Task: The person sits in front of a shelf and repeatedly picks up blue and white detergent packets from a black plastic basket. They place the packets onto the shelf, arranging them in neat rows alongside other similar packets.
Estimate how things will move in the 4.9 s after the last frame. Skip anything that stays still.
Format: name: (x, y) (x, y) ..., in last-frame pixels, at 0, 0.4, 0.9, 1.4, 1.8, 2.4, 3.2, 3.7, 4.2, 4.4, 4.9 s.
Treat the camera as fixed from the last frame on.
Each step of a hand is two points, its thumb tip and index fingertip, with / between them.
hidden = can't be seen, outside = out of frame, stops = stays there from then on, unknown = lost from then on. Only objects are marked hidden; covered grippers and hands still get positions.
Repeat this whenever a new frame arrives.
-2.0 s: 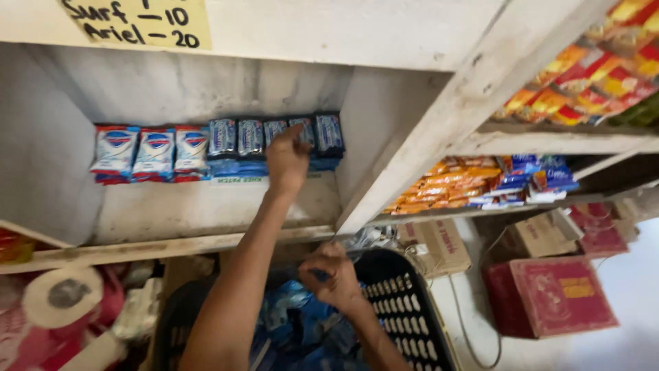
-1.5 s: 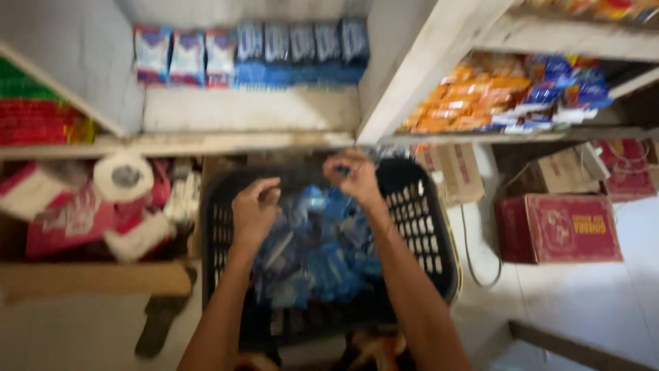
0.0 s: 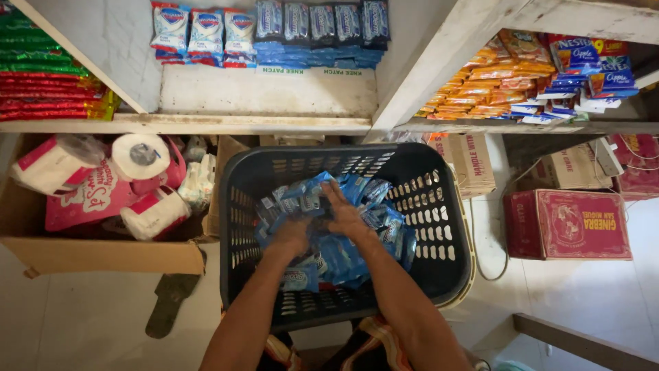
blue and white Safeguard packet: hidden hidden hidden (302, 224) (315, 210) (305, 200) (311, 183) (292, 174) (226, 84) (225, 49) (235, 40)
light blue soap packet: (320, 183) (320, 183) (324, 184) (334, 184) (353, 176) hidden hidden hidden hidden hidden hidden
left hand: (303, 239)/(312, 216) (315, 248)/(312, 226) (318, 257)/(310, 225) (311, 239)/(303, 210) (303, 197)/(317, 191) (294, 190)/(311, 189) (311, 199)/(306, 179) (289, 195)/(281, 172) (228, 102)/(217, 88) (229, 69)/(219, 56) (238, 48)/(235, 45)
right hand: (323, 223)/(325, 183) (330, 220)/(327, 186) (326, 214)/(320, 183) (332, 189)/(345, 193) (360, 163)/(354, 157) (328, 185)/(324, 173) (330, 181)/(333, 163) (320, 195)/(325, 178) (261, 146)/(260, 135) (264, 152)/(264, 139) (262, 151)/(261, 141)

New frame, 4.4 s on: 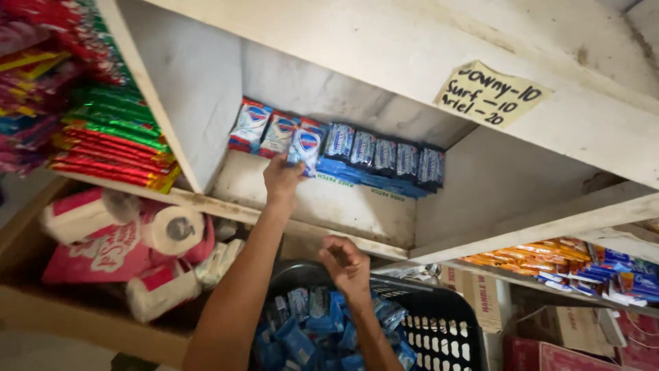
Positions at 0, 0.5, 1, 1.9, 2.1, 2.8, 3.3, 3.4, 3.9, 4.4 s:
blue and white Safeguard packet: (305, 146) (313, 138) stops
left hand: (303, 164)/(297, 151) (314, 146)/(312, 143) (321, 147)/(329, 127) (350, 173)/(361, 148) (351, 174)/(361, 148) (322, 303)/(308, 268) (305, 317)/(292, 288) (301, 311)/(288, 285) (280, 313)/(285, 285) (265, 325)/(287, 295)
right hand: (322, 255)/(325, 243) (322, 255)/(325, 246) (321, 255)/(324, 244) (322, 256)/(324, 244) (321, 255)/(324, 244) (334, 289)/(338, 276) (370, 334)/(371, 327) (367, 331)/(368, 323) (324, 344)/(319, 326) (274, 304)/(282, 289)

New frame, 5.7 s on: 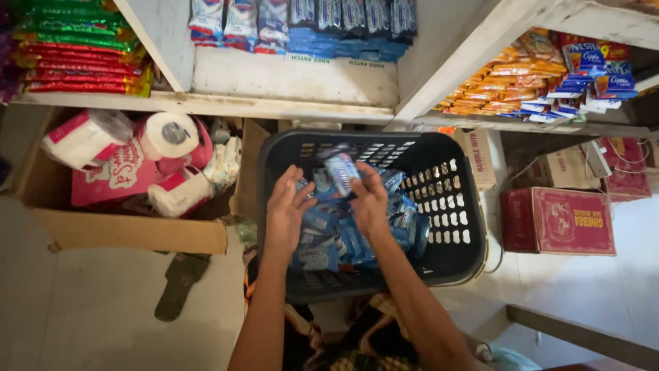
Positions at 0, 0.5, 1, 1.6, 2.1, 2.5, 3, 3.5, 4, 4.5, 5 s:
left hand: (287, 182)/(293, 167) (274, 185)/(283, 164) (265, 185)/(280, 164) (286, 185)/(294, 175) (290, 181)/(294, 169) (284, 182)/(293, 168) (277, 181)/(290, 167) stops
right hand: (350, 181)/(352, 167) (332, 207)/(332, 191) (318, 231)/(319, 204) (340, 192)/(322, 184) (322, 236)/(320, 225) (331, 248)/(324, 232) (312, 222)/(307, 215) (313, 206)/(315, 201) (333, 199)/(335, 197) (318, 254)/(301, 236) (337, 219)/(321, 191)

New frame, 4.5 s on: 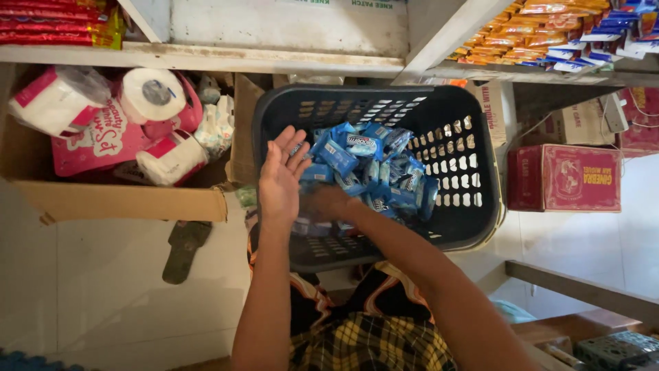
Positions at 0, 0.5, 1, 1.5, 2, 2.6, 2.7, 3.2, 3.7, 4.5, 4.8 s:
blue and white Safeguard packet: hidden (325, 179) (328, 149) (331, 150) (333, 160) (306, 138) (305, 142) (302, 155) (311, 165) (237, 96) (220, 41)
left hand: (268, 147)/(291, 130) (267, 146)/(289, 128) (318, 166)/(308, 150) (315, 161)/(316, 158) (309, 163)/(311, 168) (304, 160)/(301, 147) (301, 158)/(297, 143) (289, 154)/(296, 149) (302, 162)/(307, 153) (250, 123)/(235, 94) (223, 66)/(206, 52)
right hand: (318, 223)/(300, 205) (337, 186)/(319, 156) (341, 147)/(339, 128) (357, 138)/(352, 132) (360, 145)/(348, 126) (336, 159)/(338, 147) (336, 161)/(337, 149) (323, 175)/(322, 158) (328, 162)/(324, 157) (297, 117)/(295, 94) (259, 83)/(255, 63)

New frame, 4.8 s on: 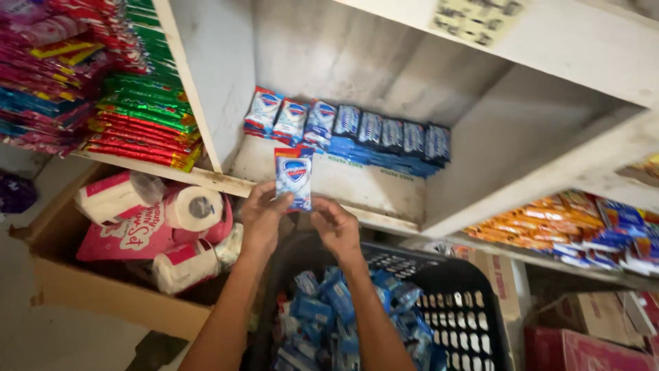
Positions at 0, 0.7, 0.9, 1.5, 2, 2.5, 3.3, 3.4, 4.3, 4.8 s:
blue and white Safeguard packet: (293, 178) (298, 113) (304, 112) stops
left hand: (290, 197)/(281, 184) (296, 120)/(291, 114) (302, 117)/(297, 111) (300, 114)/(293, 102) (322, 138)/(328, 120) (341, 192)/(331, 191) (304, 237)/(310, 226) (305, 238)/(309, 223) (310, 235)/(307, 220) (310, 233)/(307, 219)
right hand: (314, 215)/(315, 200) (314, 207)/(313, 201) (311, 208)/(311, 201) (310, 207)/(309, 200) (308, 208)/(308, 202) (311, 211)/(315, 205) (347, 279)/(349, 267) (343, 281)/(340, 267) (311, 314)/(301, 301) (302, 304)/(301, 287)

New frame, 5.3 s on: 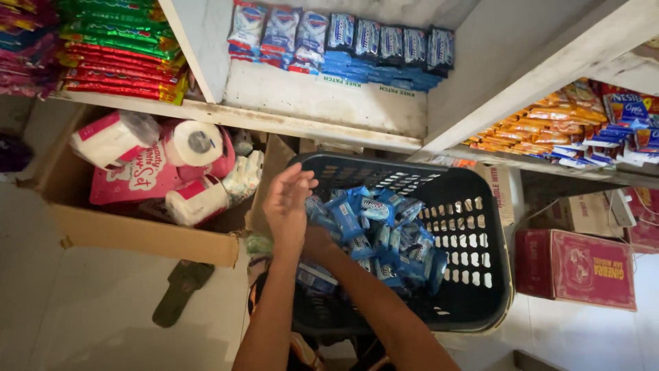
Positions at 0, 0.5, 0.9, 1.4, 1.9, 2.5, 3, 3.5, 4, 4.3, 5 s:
white Safeguard packet with red edge: hidden (310, 233) (346, 205) (352, 202) (351, 196) (359, 199) (355, 194) (357, 199) (345, 179) (309, 150) (241, 53)
left hand: (304, 182)/(298, 167) (306, 183)/(307, 169) (334, 201)/(333, 193) (330, 196)/(329, 195) (334, 196)/(330, 187) (348, 216)/(345, 201) (343, 214)/(340, 195) (344, 220)/(343, 199) (335, 205)/(329, 183) (307, 175)/(294, 156) (241, 65)/(226, 68)
right hand: (291, 246)/(289, 236) (322, 239)/(323, 237) (367, 197)/(364, 199) (379, 201)/(379, 204) (376, 210)/(376, 207) (381, 201)/(382, 199) (368, 204)/(368, 206) (384, 200)/(381, 198) (347, 199)/(352, 178) (345, 147)/(338, 139) (301, 132)/(304, 136)

